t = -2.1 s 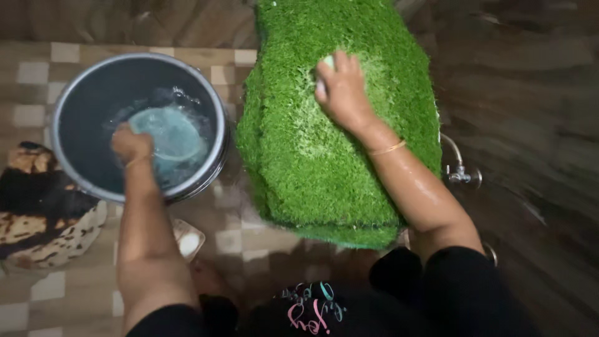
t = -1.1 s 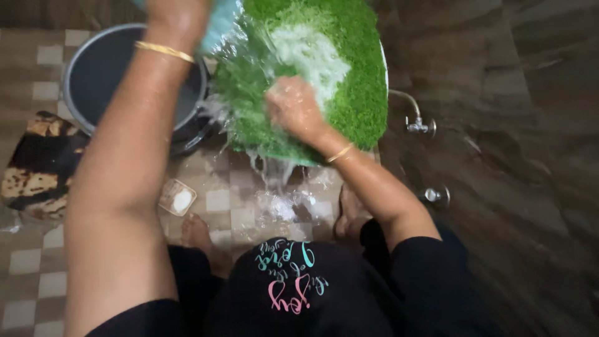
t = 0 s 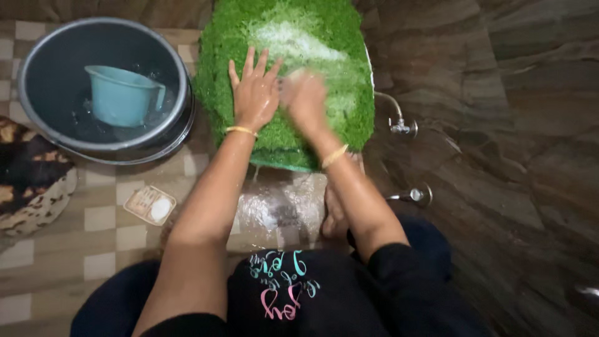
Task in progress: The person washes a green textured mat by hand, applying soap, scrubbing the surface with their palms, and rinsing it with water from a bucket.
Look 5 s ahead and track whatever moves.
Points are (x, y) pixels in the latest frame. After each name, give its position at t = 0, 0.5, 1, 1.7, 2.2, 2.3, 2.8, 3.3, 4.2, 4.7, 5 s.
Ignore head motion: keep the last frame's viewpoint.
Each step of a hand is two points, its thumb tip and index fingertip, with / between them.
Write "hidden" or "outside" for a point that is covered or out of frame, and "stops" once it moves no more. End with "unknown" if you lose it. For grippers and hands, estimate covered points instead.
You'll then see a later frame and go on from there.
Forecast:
green artificial grass mat: (288, 73) (291, 64) (288, 52) (294, 56) (299, 55) (299, 55) (297, 55) (293, 56) (293, 48) (292, 72) (295, 74)
pale green and white soap: (290, 86) (266, 73) (252, 51) (261, 106) (282, 86) (291, 112) (300, 117) (315, 108) (367, 93) (388, 81) (303, 116)
left hand: (276, 84)/(279, 62) (269, 68)/(249, 43) (267, 66)/(233, 43) (249, 67)/(221, 41) (289, 76)/(275, 51) (290, 78)/(275, 52) (291, 85)/(280, 54) (314, 94)/(323, 69) (318, 136)/(323, 83) (336, 142)/(337, 140) (294, 72)/(284, 47)
right hand: (296, 86)/(303, 82) (272, 80)/(272, 63) (252, 40)/(258, 40) (252, 104)/(251, 94) (284, 88)/(284, 73) (293, 109)/(296, 88) (300, 111)/(305, 97) (319, 105)/(326, 91) (362, 94)/(370, 88) (377, 84)/(381, 75) (305, 119)/(302, 105)

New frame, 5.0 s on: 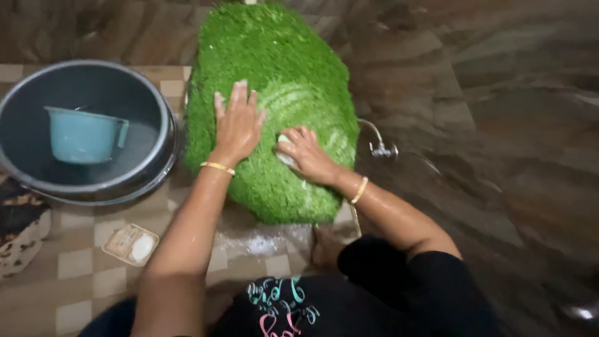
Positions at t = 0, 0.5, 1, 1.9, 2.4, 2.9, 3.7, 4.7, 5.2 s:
green artificial grass mat: (273, 114) (273, 101) (269, 95) (269, 95) (265, 87) (276, 92) (279, 105) (283, 100) (282, 100)
pale green and white soap: (285, 150) (268, 128) (270, 105) (238, 38) (228, 75) (240, 164) (297, 56) (285, 161) (277, 130)
left hand: (272, 111)/(261, 87) (245, 106)/(238, 74) (250, 101)/(235, 73) (260, 94)/(221, 75) (213, 93)/(198, 67) (175, 94)/(201, 67) (247, 101)/(236, 77) (242, 96)/(241, 75) (251, 97)/(241, 75)
right hand: (286, 153)/(282, 139) (275, 126)/(265, 111) (271, 109)/(266, 89) (231, 45)/(229, 27) (224, 93)/(224, 77) (246, 161)/(235, 154) (288, 58)/(297, 49) (282, 141)/(278, 141) (273, 126)/(281, 119)

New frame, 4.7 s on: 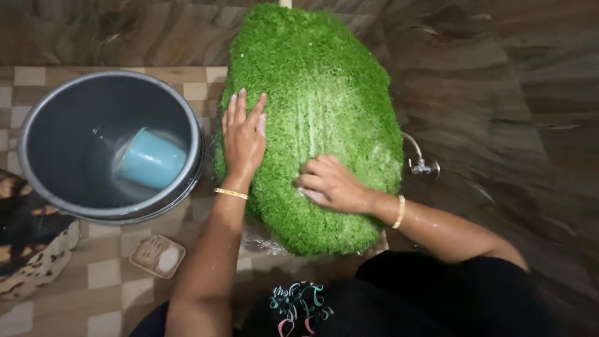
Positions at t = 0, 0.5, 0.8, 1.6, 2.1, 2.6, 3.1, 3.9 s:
green artificial grass mat: (311, 131) (309, 129) (309, 127) (313, 125) (306, 125) (316, 108) (318, 119) (317, 138)
light blue plastic mug: (152, 159) (152, 159) (152, 159) (152, 159) (152, 159) (152, 159) (152, 159) (113, 169)
pale green and white soap: (309, 190) (301, 153) (363, 118) (281, 180) (298, 191) (275, 124) (297, 212) (268, 167)
left hand: (264, 117)/(264, 95) (273, 119)/(264, 94) (274, 119)/(267, 95) (269, 116)/(262, 94) (268, 114)/(258, 94) (244, 116)/(262, 99) (269, 113)/(261, 94) (141, 166)/(143, 161)
right hand: (306, 168)/(302, 168) (297, 149)/(305, 141) (355, 120)/(357, 108) (282, 177)/(286, 173) (296, 190)/(304, 190) (270, 126)/(279, 126) (298, 209)/(288, 206) (266, 176)/(264, 165)

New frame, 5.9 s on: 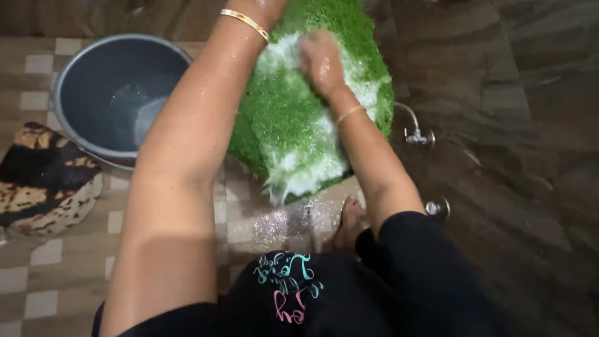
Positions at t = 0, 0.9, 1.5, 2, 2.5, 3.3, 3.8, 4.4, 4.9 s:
green artificial grass mat: (314, 94) (300, 71) (298, 68) (300, 71) (304, 68) (310, 63) (303, 66) (305, 61) (299, 70)
pale green and white soap: (307, 56) (349, 56) (335, 43) (337, 62) (324, 88) (264, 21) outside outside (323, 17)
left hand: (228, 8)/outside (289, 57)/(289, 37) (270, 55)/(274, 45) (268, 52)/(269, 39) (291, 64)/(268, 39) (297, 80)/(297, 69) (302, 76)/(305, 42) (307, 71)/(306, 40) (299, 69)/(297, 35)
right hand: (301, 57)/(303, 50) (345, 53)/(347, 52) (329, 45)/(332, 40) (322, 66)/(328, 58) (313, 89)/(322, 83) (270, 7)/outside outside outside (324, 20)/(325, 12)

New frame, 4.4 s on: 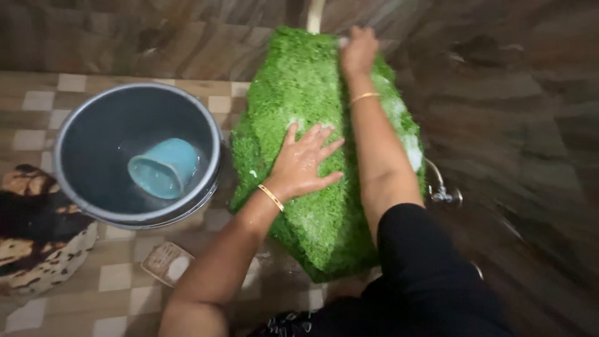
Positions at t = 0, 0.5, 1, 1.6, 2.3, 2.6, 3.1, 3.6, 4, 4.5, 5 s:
green artificial grass mat: (332, 148) (329, 160) (329, 158) (323, 144) (322, 146) (324, 149) (315, 151) (312, 179) (314, 161) (327, 141) (326, 164)
pale green and white soap: (344, 43) (353, 102) (362, 124) (376, 111) (397, 170) (399, 170) (395, 188) (363, 201) (313, 112) (285, 130) (329, 238)
left hand: (341, 176)/(340, 140) (331, 171)/(331, 134) (350, 169)/(343, 134) (355, 172)/(351, 137) (353, 170)/(352, 137) (352, 174)/(354, 140) (353, 166)/(350, 136) (279, 193)/(247, 168) (286, 186)/(263, 159) (260, 185)/(268, 151) (291, 179)/(279, 154)
right hand: (333, 42)/(336, 37) (354, 105)/(356, 98) (352, 128)/(358, 120) (369, 120)/(380, 108) (388, 171)/(398, 162) (391, 169)/(403, 164) (384, 190)/(392, 184) (359, 207)/(362, 199) (309, 117)/(312, 102) (280, 136)/(279, 124) (332, 238)/(320, 232)

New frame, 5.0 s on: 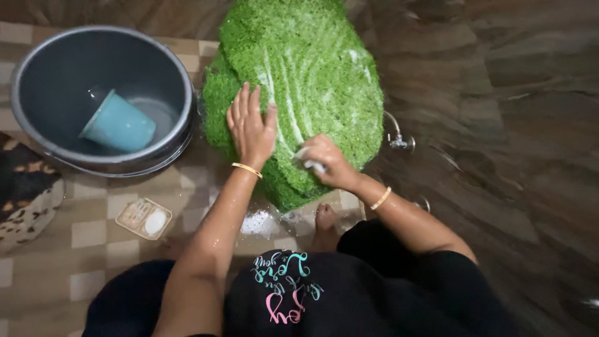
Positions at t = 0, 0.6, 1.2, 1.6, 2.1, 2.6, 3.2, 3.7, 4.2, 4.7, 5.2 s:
green artificial grass mat: (304, 92) (300, 66) (306, 128) (302, 108) (307, 91) (307, 96) (311, 97) (311, 106) (304, 104) (300, 97) (303, 94)
pale green and white soap: (311, 161) (367, 126) (374, 189) (306, 111) (271, 59) outside (256, 54) (284, 99) (310, 120) (342, 43) (351, 32)
left hand: (273, 105)/(261, 86) (327, 101)/(332, 99) (298, 208)/(298, 179) (281, 103)/(270, 74) (285, 98)/(269, 86) (284, 100)/(272, 93) (282, 97)/(273, 90) (280, 101)/(272, 95) (293, 74)/(291, 49) (321, 76)/(307, 42) (322, 77)/(314, 42)
right hand: (313, 162)/(303, 155) (364, 136)/(368, 113) (370, 195)/(361, 175) (307, 105)/(303, 98) (267, 59)/(270, 45) (268, 3)/outside (270, 39)/(266, 31) (297, 87)/(293, 79) (307, 115)/(308, 102) (340, 47)/(344, 34) (346, 37)/(353, 24)

